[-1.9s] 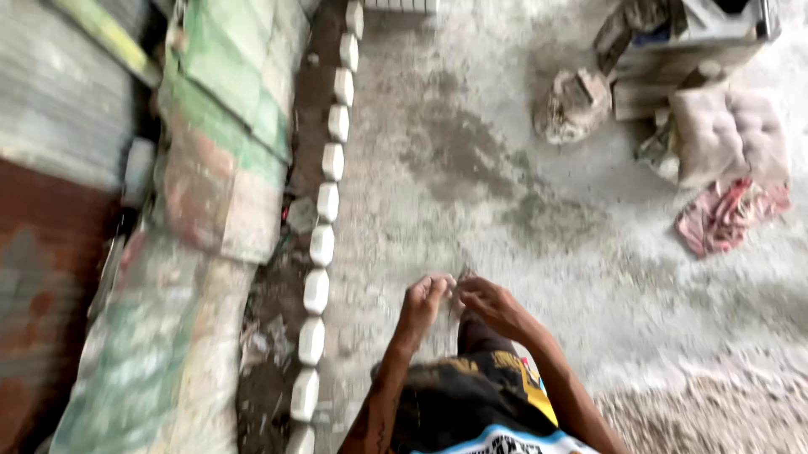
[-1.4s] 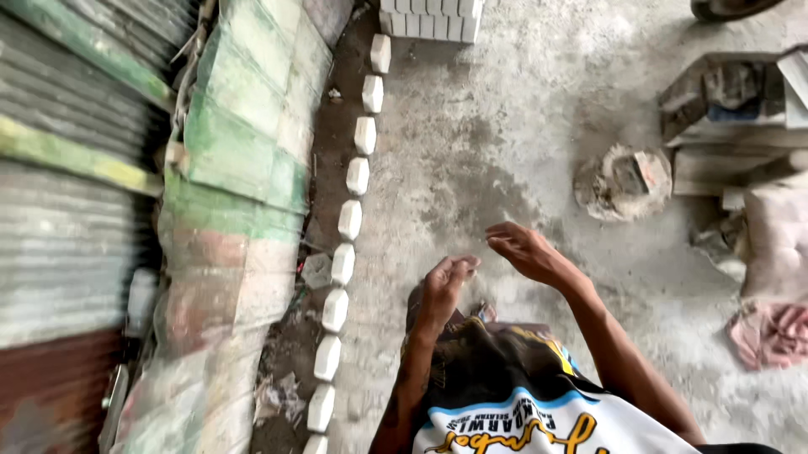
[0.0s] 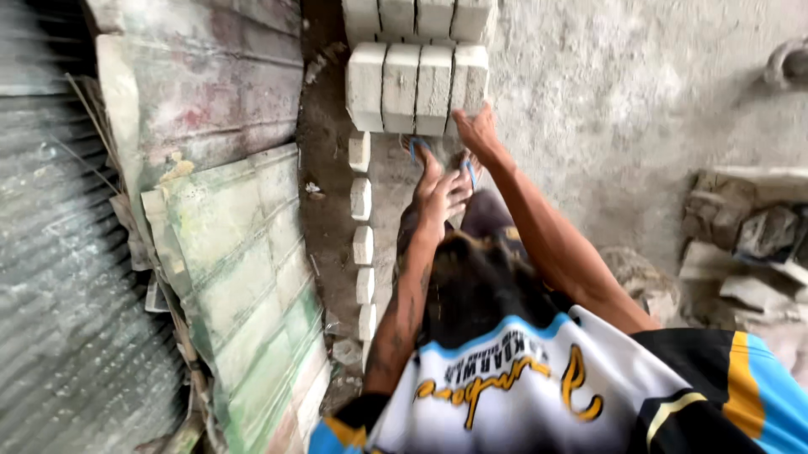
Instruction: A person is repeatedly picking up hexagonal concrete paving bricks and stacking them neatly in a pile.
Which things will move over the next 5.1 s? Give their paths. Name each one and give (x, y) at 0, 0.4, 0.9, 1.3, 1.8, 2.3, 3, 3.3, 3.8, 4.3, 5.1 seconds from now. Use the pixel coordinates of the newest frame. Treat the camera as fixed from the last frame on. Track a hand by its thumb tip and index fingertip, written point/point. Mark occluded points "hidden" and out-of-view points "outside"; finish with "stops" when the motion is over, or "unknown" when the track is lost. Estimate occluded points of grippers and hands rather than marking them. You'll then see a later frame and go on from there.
gray hexagonal concrete paving brick: (470, 83) (484, 66) (483, 87) (523, 93) (565, 165) (590, 344) outside outside outside outside outside
left hand: (458, 175)/(462, 174) (472, 149)/(477, 156) (476, 147)/(482, 151) (454, 133)/(471, 149) (538, 99)/(524, 107) (668, 318)/(617, 281) outside outside outside outside outside
right hand: (450, 116)/(481, 110) (464, 77)/(503, 89) (471, 95)/(510, 94) (523, 98)/(554, 93) (603, 164)/(593, 147) (609, 369)/(583, 332) outside outside outside outside outside

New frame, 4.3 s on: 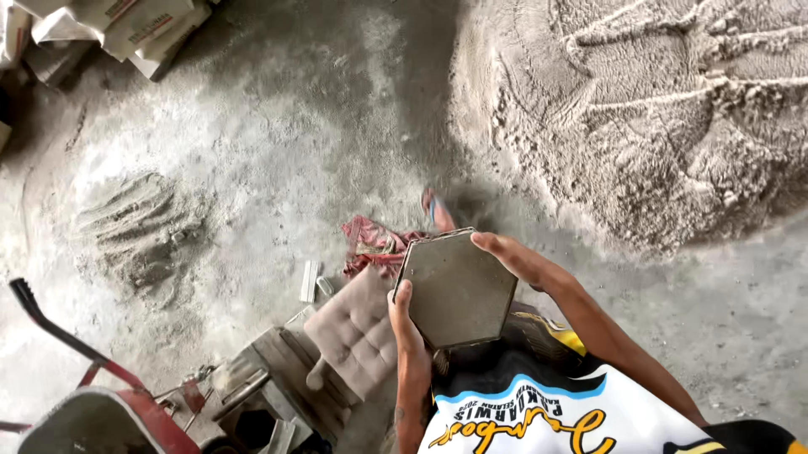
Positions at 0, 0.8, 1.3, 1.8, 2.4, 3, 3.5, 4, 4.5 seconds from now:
gray hexagonal concrete paving brick: (458, 289) outside outside outside outside outside outside outside outside
left hand: (405, 286)/(401, 281) outside outside outside outside outside outside outside outside
right hand: (481, 239)/(474, 236) outside outside outside outside outside outside outside outside

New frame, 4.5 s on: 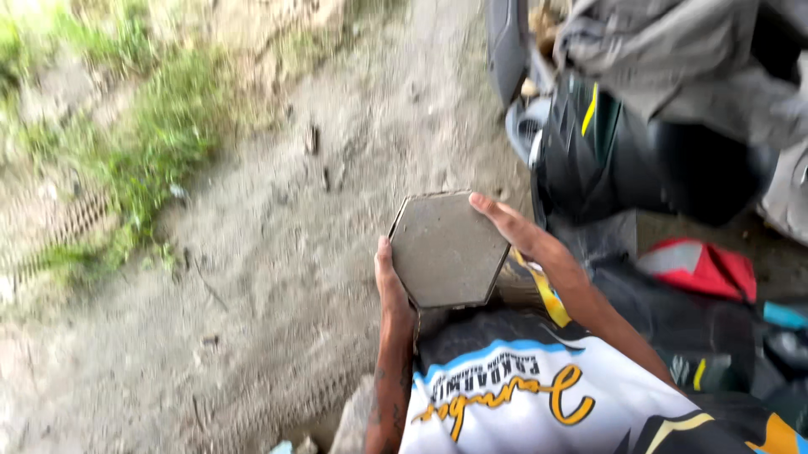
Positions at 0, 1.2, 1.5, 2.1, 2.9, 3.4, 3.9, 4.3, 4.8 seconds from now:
gray hexagonal concrete paving brick: (448, 250) outside outside outside outside outside outside outside outside
left hand: (386, 228)/(403, 241) outside outside outside outside unknown
right hand: (486, 193)/(472, 204) outside outside outside outside outside unknown

